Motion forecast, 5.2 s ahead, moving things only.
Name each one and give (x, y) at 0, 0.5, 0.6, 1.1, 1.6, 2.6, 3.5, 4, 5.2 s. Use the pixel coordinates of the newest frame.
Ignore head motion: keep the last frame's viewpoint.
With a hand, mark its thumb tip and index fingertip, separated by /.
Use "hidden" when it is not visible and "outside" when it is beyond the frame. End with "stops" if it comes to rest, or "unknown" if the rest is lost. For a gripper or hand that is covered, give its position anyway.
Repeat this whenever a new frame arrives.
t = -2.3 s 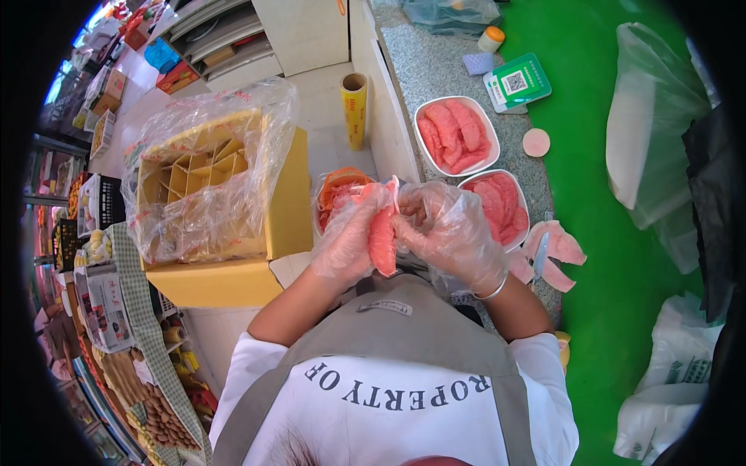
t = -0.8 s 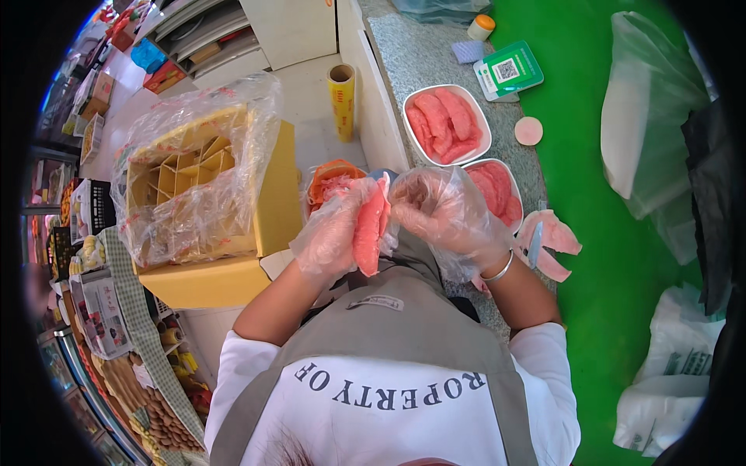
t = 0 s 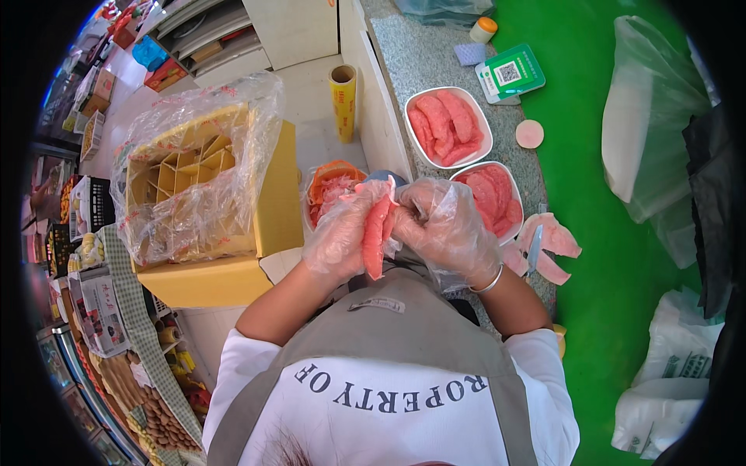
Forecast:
left hand: (372, 180)/(387, 191) (380, 180)/(393, 177) (384, 183)/(392, 179) (372, 183)/(382, 184) (376, 183)/(383, 179) (372, 207)/(386, 188) (365, 183)/(379, 182) (366, 182)/(379, 182) (384, 194)/(385, 192)
right hand: (394, 214)/(410, 212) (395, 210)/(408, 205) (395, 213)/(408, 208) (397, 206)/(402, 201) (391, 211)/(406, 211) (390, 209)/(402, 201) (399, 197)/(397, 194) (385, 217)/(393, 211) (387, 225)/(406, 217)

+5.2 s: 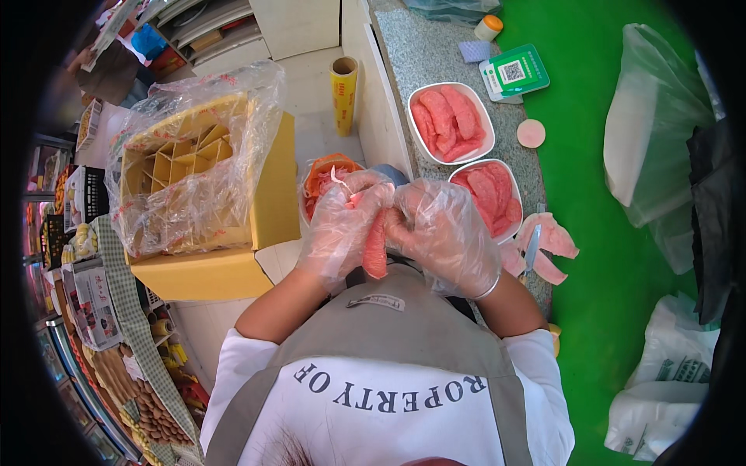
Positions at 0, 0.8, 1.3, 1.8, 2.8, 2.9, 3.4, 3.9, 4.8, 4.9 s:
pink pomelo segment: (375, 241) (370, 243) (377, 242) (371, 241) (378, 240) (387, 226) (401, 202) (394, 200) (382, 228) (382, 228)
left hand: (386, 188)/(387, 187) (377, 189)/(388, 184) (385, 190)/(391, 183) (375, 186)/(388, 183) (367, 179)/(398, 184) (358, 176)/(397, 178) (383, 205)/(325, 150) (396, 208)/(397, 173) (375, 191)/(380, 184) (377, 193)/(381, 182)
right hand: (389, 220)/(409, 213) (394, 209)/(398, 210) (398, 205)/(401, 202) (395, 211)/(398, 207) (401, 206)/(395, 205) (412, 197)/(406, 196) (426, 185)/(419, 184) (408, 198)/(402, 197) (413, 205)/(409, 201) (413, 211)/(410, 205)

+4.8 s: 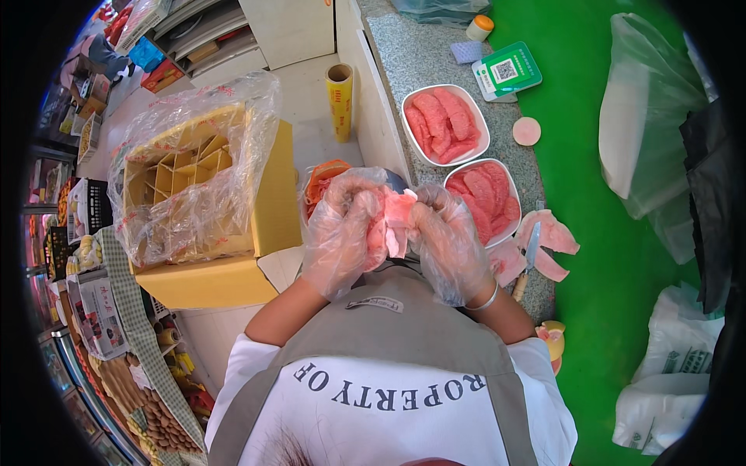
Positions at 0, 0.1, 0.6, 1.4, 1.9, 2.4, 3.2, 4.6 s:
pink pomelo segment: (379, 231) (379, 231) (379, 219) (375, 246) (342, 217) (345, 195) (348, 212) (356, 165)
left hand: (370, 194)/(375, 187) (372, 196)/(376, 186) (388, 221)/(385, 197) (365, 203)/(359, 188) (314, 166)/(331, 152) (339, 181)/(339, 160) (328, 164)/(342, 156) (356, 176)/(317, 128)
right hand: (409, 207)/(405, 203) (409, 213)/(405, 207) (399, 224)/(396, 224) (396, 242)/(396, 233) (397, 248)/(406, 230) (353, 216)/(368, 209) (387, 205)/(386, 204) (392, 190)/(394, 171)

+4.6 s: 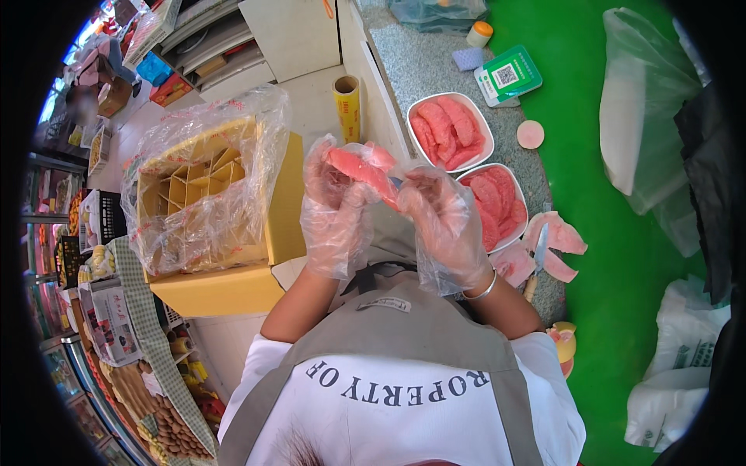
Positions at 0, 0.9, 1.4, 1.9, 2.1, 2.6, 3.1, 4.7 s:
left hand: (364, 184)/(326, 139) (371, 204)/(328, 154) (371, 205)/(330, 155) (369, 204)/(329, 155) (370, 204)/(327, 156) (372, 204)/(331, 155) (382, 190)/(330, 144) (339, 148)/(332, 132)
right hand: (399, 197)/(400, 178) (384, 211)/(395, 198) (395, 208)/(394, 198) (392, 212)/(393, 195) (391, 215)/(392, 191) (400, 203)/(397, 193) (391, 201)/(395, 192) (377, 208)/(390, 191)

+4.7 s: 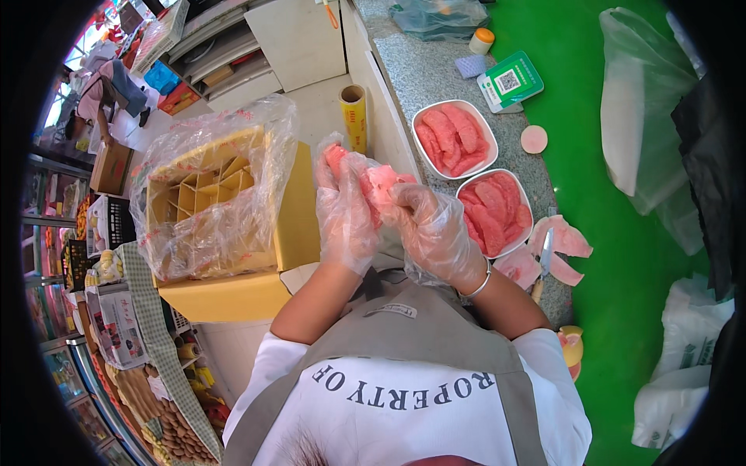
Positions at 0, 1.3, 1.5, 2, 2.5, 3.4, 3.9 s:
pink pomelo segment: (361, 181) (370, 199) stops
left hand: (346, 157)/(339, 141) (344, 166)/(367, 156) (352, 170)/(366, 162) (352, 179)/(360, 162) (362, 202)/(364, 176) (374, 199)/(377, 187) (357, 177)/(366, 177)
right hand: (384, 215)/(396, 198) (377, 233)/(384, 169) (377, 219)/(387, 189) (370, 215)/(378, 172) (368, 213)/(384, 205) (386, 222)/(387, 204) (384, 234)/(399, 234)

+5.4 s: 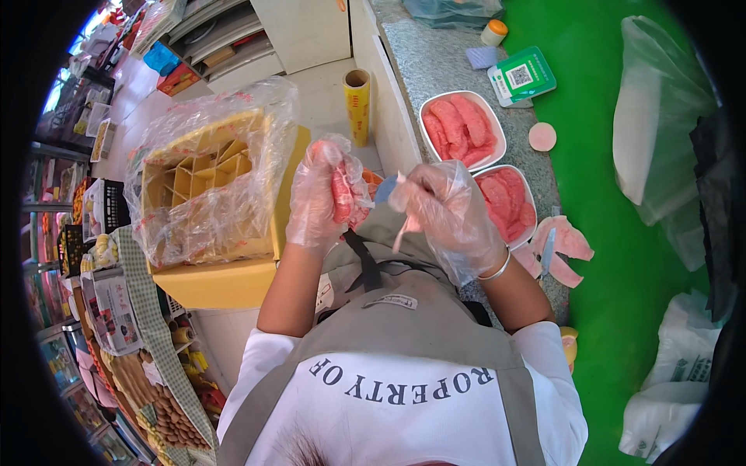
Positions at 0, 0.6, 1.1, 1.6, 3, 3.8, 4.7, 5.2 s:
pink pomelo segment: (343, 191) (321, 192) (332, 202) (357, 207) (378, 184) (354, 164) (365, 171) (373, 170)
knife with wooden handle: (548, 252) hidden hidden hidden (543, 259) (442, 225) (430, 246) (437, 248)
left hand: (325, 144)/(343, 147) (288, 155)/(329, 143) (308, 161)/(355, 154) (341, 162)/(378, 178) (356, 139)/(406, 146) (318, 124)/(366, 112) (333, 127)/(384, 120) (334, 125)/(383, 122)
right hand: (396, 191)/(390, 202) (370, 183)/(371, 163) (376, 177)/(378, 163) (373, 179)/(369, 159) (526, 284)/(538, 288) (438, 280)/(426, 275) (441, 275)/(439, 280) (448, 276)/(444, 287)

